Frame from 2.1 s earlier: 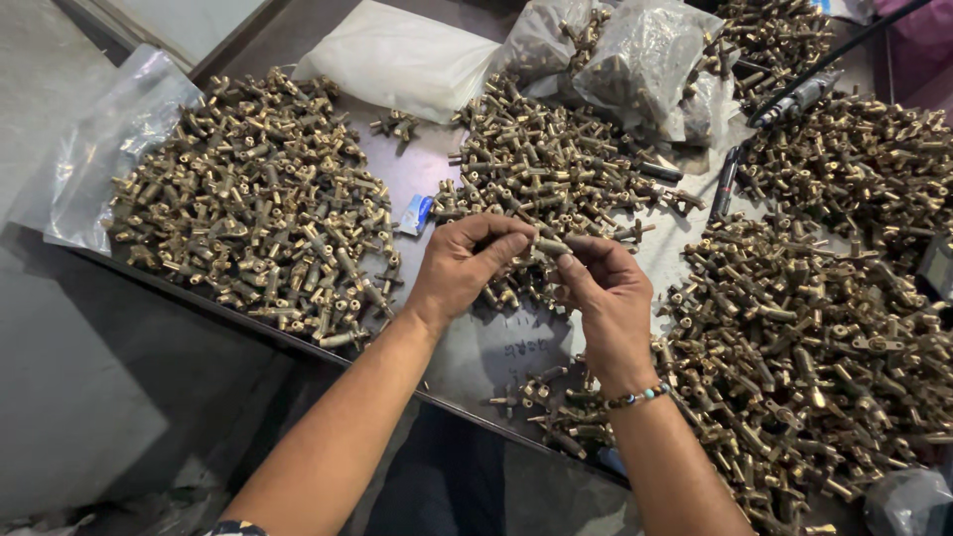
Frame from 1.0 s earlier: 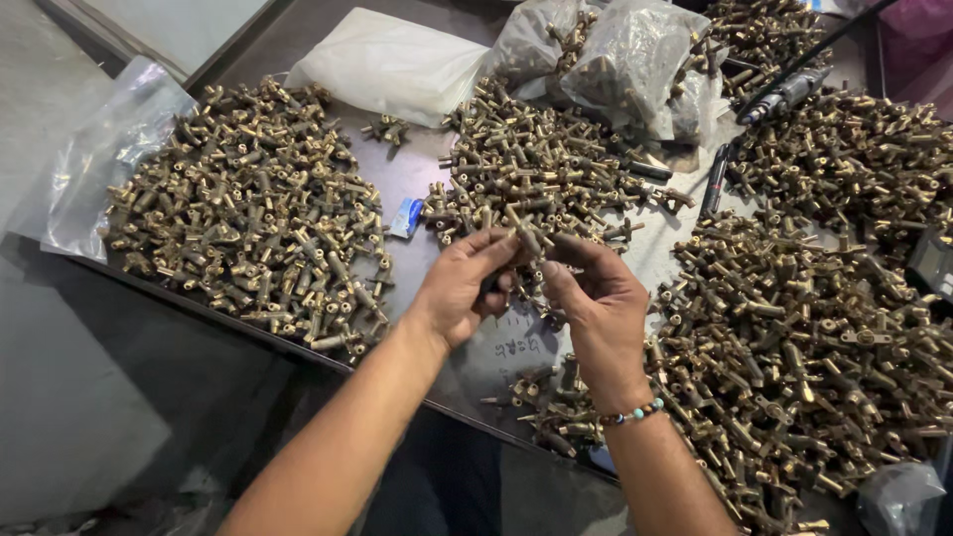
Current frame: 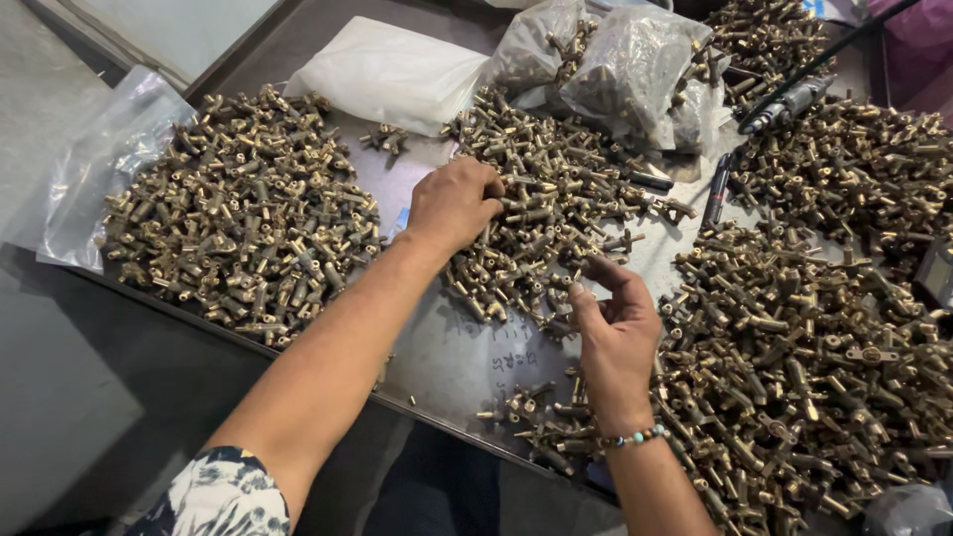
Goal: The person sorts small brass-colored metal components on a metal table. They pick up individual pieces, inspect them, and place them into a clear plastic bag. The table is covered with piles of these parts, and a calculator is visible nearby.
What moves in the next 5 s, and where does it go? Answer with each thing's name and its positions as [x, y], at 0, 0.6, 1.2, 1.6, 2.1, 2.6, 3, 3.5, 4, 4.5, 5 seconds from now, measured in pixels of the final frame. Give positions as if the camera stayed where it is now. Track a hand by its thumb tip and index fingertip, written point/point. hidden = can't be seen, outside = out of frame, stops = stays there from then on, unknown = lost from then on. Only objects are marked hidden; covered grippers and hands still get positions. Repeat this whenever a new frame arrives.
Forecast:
brass valve piece: hidden hidden hidden hidden hidden hidden hidden [470, 318] [481, 311] [488, 268] [534, 312]
left hand: [498, 206]/[495, 195] [507, 207]/[502, 194] [515, 199]/[516, 188] [511, 181]/[509, 165] [518, 150]/[516, 143] [509, 164]/[487, 172] [499, 151]/[483, 158] [460, 299]/[462, 286] [457, 312]/[456, 299] [468, 266]/[467, 250] [517, 282]/[525, 276]
right hand: [577, 286]/[592, 262] [575, 298]/[585, 275] [577, 308]/[583, 286] [577, 314]/[581, 292] [574, 317]/[581, 294] [571, 318]/[577, 297] [571, 318]/[576, 297] [557, 335]/[563, 314] [518, 354]/[530, 323] [480, 315]/[495, 313] [558, 311]/[532, 331]

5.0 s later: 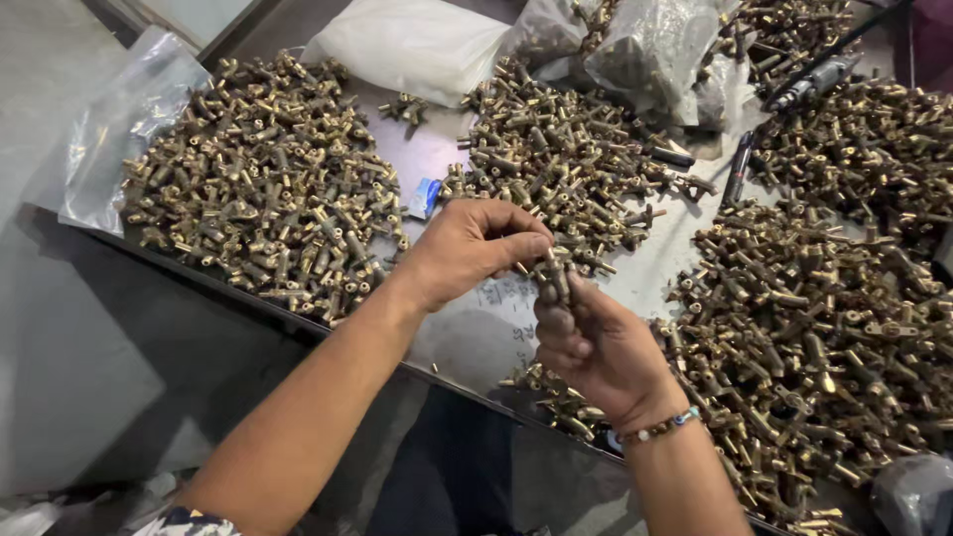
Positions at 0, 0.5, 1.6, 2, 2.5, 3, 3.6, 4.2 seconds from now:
brass valve piece: [555, 275] [561, 313] [584, 372] hidden hidden hidden hidden hidden
brass valve piece: hidden hidden hidden hidden [565, 292] [581, 315] hidden hidden
brass valve piece: hidden hidden hidden hidden hidden hidden [498, 228] [569, 313]
left hand: [540, 245]/[547, 241] [531, 293]/[534, 295] [556, 375]/[552, 370] [564, 396]/[550, 378] [551, 296]/[554, 259] [550, 286]/[550, 271] [486, 231]/[498, 221] [546, 314]/[556, 309]
right hand: [579, 275]/[555, 293] [591, 301]/[566, 332] [614, 344]/[602, 384] [598, 365]/[612, 369] [573, 308]/[594, 303] [593, 334]/[606, 325] [571, 298]/[596, 279] [597, 292]/[620, 264]

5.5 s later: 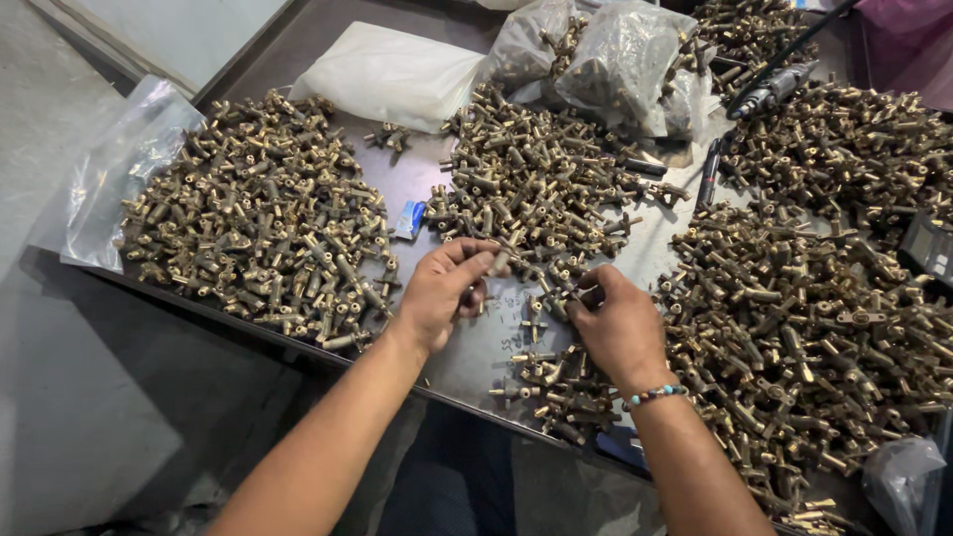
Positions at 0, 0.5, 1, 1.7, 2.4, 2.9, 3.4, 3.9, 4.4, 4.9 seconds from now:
brass valve piece: [499, 264] [493, 259] [512, 274] [529, 288] hidden hidden hidden hidden hidden hidden
brass valve piece: [573, 295] [573, 279] [570, 285] [557, 308] hidden hidden hidden hidden hidden hidden
brass valve piece: hidden hidden hidden hidden [561, 286] [567, 290] [599, 291] hidden hidden hidden
brass valve piece: hidden hidden hidden hidden [484, 288] [480, 287] [497, 270] hidden hidden hidden
brass valve piece: hidden hidden hidden hidden [535, 314] [535, 314] [535, 314] [545, 294] [555, 274] [551, 178]
left hand: [488, 256]/[497, 254] [479, 252]/[485, 252] [499, 270]/[503, 263] [525, 297]/[519, 280] [504, 249]/[498, 235] [493, 298]/[482, 273] [476, 271]/[491, 259] [516, 156]/[507, 117] [542, 310]/[537, 267] [535, 208]/[526, 159]
right hand: [574, 304]/[588, 285] [585, 286]/[593, 288] [595, 298]/[582, 311] [560, 297]/[554, 307] [563, 298]/[573, 285] [563, 301]/[569, 288] [595, 302]/[588, 291] [532, 294]/[550, 292] [577, 275]/[566, 267] [591, 286]/[588, 268]

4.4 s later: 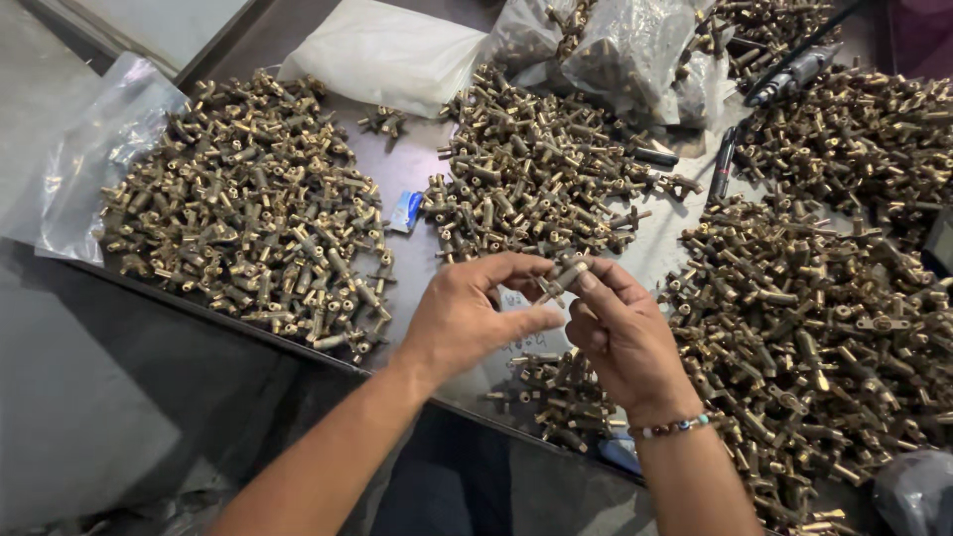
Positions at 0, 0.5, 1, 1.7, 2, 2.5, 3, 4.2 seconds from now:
brass valve piece: [563, 278] [561, 173] hidden hidden hidden hidden hidden hidden
brass valve piece: hidden hidden [452, 242] [472, 236] [500, 246] [532, 173] hidden hidden
brass valve piece: hidden hidden hidden [598, 268] [598, 259] [596, 248] hidden hidden
left hand: [549, 321]/[544, 272] [543, 208]/[534, 153] [442, 237]/[455, 219] [458, 237]/[463, 227] [485, 241]/[497, 232] [519, 167]/[525, 157] [548, 252]/[556, 235] [585, 379]/[583, 367]
right hand: [588, 280]/[576, 270] [602, 290]/[598, 269] [618, 218]/[625, 192] [589, 281]/[604, 260] [612, 260]/[603, 261] [616, 250]/[604, 247] [583, 386]/[577, 370] [621, 366]/[614, 343]

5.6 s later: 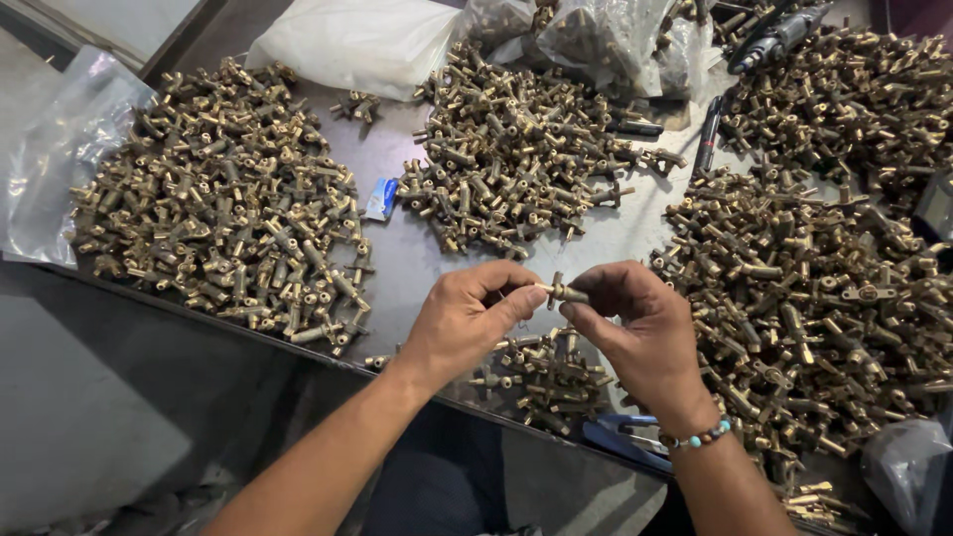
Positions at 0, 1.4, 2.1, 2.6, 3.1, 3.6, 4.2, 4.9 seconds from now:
brass valve piece: [563, 293] [579, 252] hidden hidden hidden hidden hidden hidden
brass valve piece: hidden hidden [566, 268] [560, 293] hidden hidden hidden hidden
brass valve piece: hidden hidden hidden hidden hidden hidden [529, 197] [496, 131]
left hand: [539, 297]/[537, 293] [568, 279]/[561, 257] [544, 259]/[539, 264] [541, 296]/[532, 291] [507, 181]/[483, 140] [550, 237]/[548, 221] [526, 181]/[527, 164] [497, 101]/[494, 76]
right hand: [569, 309]/[582, 284] [582, 273]/[580, 260] [584, 278]/[600, 249] [571, 300]/[566, 290] [599, 210]/[605, 171] [571, 218]/[584, 204] [569, 239]/[594, 217] [587, 231]/[592, 229]

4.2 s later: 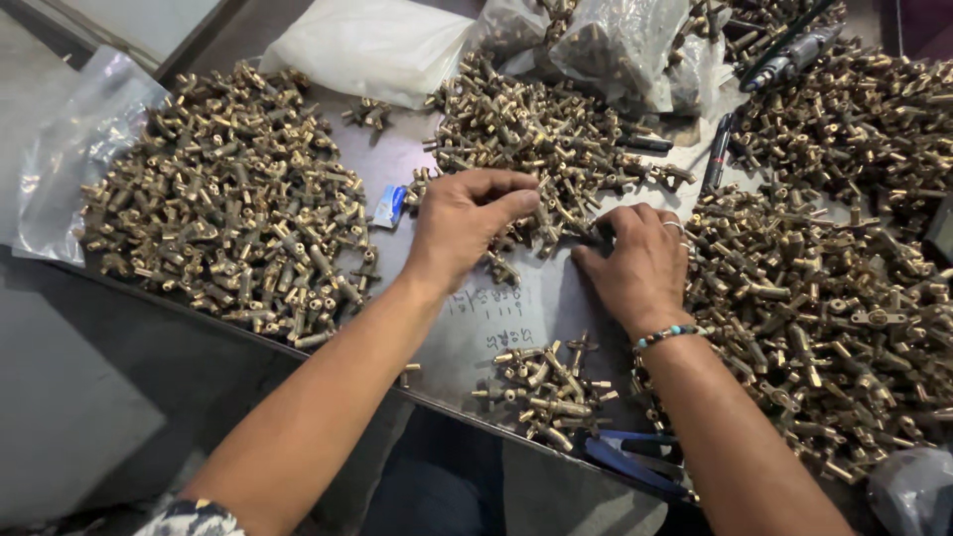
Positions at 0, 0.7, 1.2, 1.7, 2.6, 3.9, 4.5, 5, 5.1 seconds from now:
brass valve piece: [539, 211] [507, 145] hidden hidden hidden hidden hidden hidden hidden
brass valve piece: [593, 238] [586, 225] [570, 293] [566, 341] [559, 338] hidden hidden hidden hidden
brass valve piece: hidden hidden [618, 237] [618, 237] [595, 225] hidden hidden hidden hidden
brass valve piece: hidden hidden hidden hidden hidden [556, 240] [566, 270] [573, 269] [579, 245]
left hand: [536, 195]/[538, 178] [509, 116]/[507, 90] [544, 278]/[554, 271] [539, 341]/[538, 332] [543, 343]/[546, 325] [501, 203]/[504, 184] [538, 270]/[538, 267] [534, 268]/[532, 256] [509, 237]/[508, 227]
right hand: [578, 253]/[604, 231] [597, 248]/[602, 245] [584, 319]/[581, 311] [585, 356]/[584, 343] [588, 234]/[605, 227] [542, 253]/[565, 238] [596, 265]/[570, 262] [579, 278]/[572, 267] [581, 247]/[571, 245]

